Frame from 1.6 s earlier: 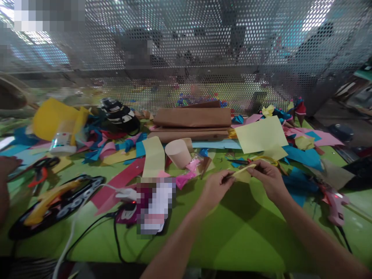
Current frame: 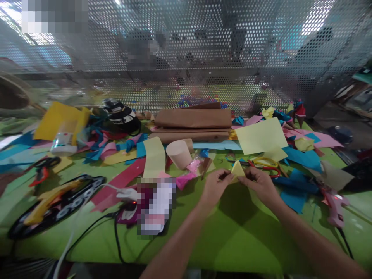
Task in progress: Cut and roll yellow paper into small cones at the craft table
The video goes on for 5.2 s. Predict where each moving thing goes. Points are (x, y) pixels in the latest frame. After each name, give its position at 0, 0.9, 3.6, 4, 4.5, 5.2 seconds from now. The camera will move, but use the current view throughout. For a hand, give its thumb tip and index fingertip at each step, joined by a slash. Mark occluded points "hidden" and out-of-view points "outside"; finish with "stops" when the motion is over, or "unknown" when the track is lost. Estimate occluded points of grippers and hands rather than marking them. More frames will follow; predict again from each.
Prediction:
small yellow paper cone: (237, 170) (223, 165) (219, 162) stops
red-handled scissors: (255, 164) (254, 165) (248, 186) stops
left hand: (234, 174)/(233, 178) (220, 164)/(220, 168) (215, 162)/(217, 162) stops
right hand: (239, 178)/(244, 181) (264, 168)/(256, 163) (243, 189)/(234, 177) (241, 190)/(234, 179) (239, 191)/(234, 181) (238, 188)/(237, 181)

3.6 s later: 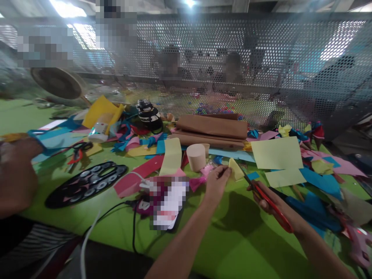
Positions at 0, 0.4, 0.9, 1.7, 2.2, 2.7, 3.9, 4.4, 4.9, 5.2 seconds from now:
small yellow paper cone: (235, 170) (235, 169) (235, 170) (235, 170) (234, 170) (237, 173) (241, 177) (241, 177) (246, 182) (252, 193)
red-handled scissors: (264, 198) (264, 197) (263, 196) (262, 196) (262, 197) hidden (263, 198) (262, 196) (259, 192) (265, 187)
left hand: (231, 169)/(233, 170) (231, 169)/(233, 170) (232, 168)/(232, 171) (231, 168)/(232, 171) (231, 168)/(231, 172) (234, 171)/(233, 175) (238, 174)/(238, 177) (238, 173)/(237, 178) (243, 180)/(246, 183) (250, 189)/(254, 191)

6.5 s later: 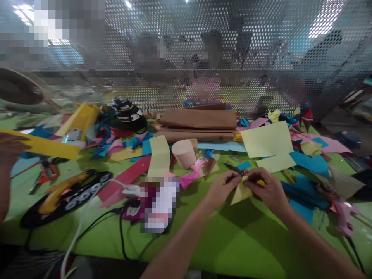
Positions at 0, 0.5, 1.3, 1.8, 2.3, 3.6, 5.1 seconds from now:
small yellow paper cone: (241, 191) (241, 192) (241, 196) (244, 182) (247, 183) (220, 172) (212, 189)
large pale yellow paper sheet: (267, 140) (267, 140) (267, 140) (267, 140) (267, 140) (267, 140) (254, 188)
left hand: (241, 177)/(242, 181) (242, 178)/(244, 181) (241, 183)/(242, 186) (243, 181)/(244, 183) (240, 180)/(238, 188) (217, 165)/(216, 168) (270, 239)/(267, 199)
right hand: (246, 181)/(248, 178) (247, 182)/(250, 184) (245, 184)/(247, 185) (247, 178)/(250, 167) (251, 173)/(252, 176) (254, 170)/(251, 172) (281, 208)/(281, 195)

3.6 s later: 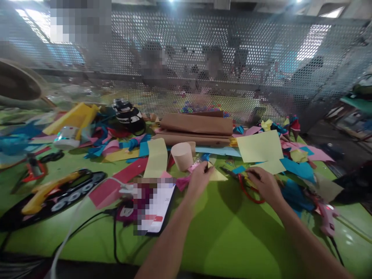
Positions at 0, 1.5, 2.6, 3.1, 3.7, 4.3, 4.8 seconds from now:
small yellow paper cone: (216, 174) (203, 172) stops
red-handled scissors: (244, 184) hidden hidden hidden hidden (292, 221) (277, 228)
large pale yellow paper sheet: (260, 146) (248, 189) (244, 205) (234, 204) (223, 189) (222, 189) (217, 190)
left hand: (213, 167)/(212, 170) (261, 231)/(259, 196) (226, 244)/(239, 240) (215, 223)/(220, 209) (218, 195)/(218, 187) (215, 194)/(214, 186) (212, 197)/(213, 189)
right hand: (248, 174)/(245, 175) (271, 207)/(272, 195) (277, 203)/(273, 206) (258, 197)/(263, 201) (257, 195)/(250, 181) (285, 223)/(278, 201) (273, 228)/(270, 212)

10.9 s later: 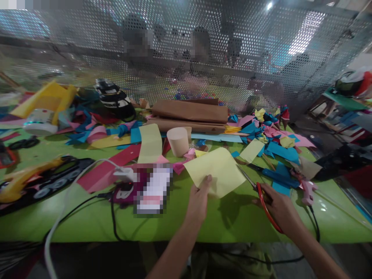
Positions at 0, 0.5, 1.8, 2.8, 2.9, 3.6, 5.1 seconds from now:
large pale yellow paper sheet: (216, 171) (216, 172) (215, 173) (217, 173) (219, 174) (218, 173) (225, 175)
left hand: (209, 177)/(208, 175) (210, 177)/(209, 175) (212, 177)/(212, 174) (215, 178)/(214, 175) (215, 178)/(215, 174) (216, 179)/(216, 174) (215, 181)/(213, 177)

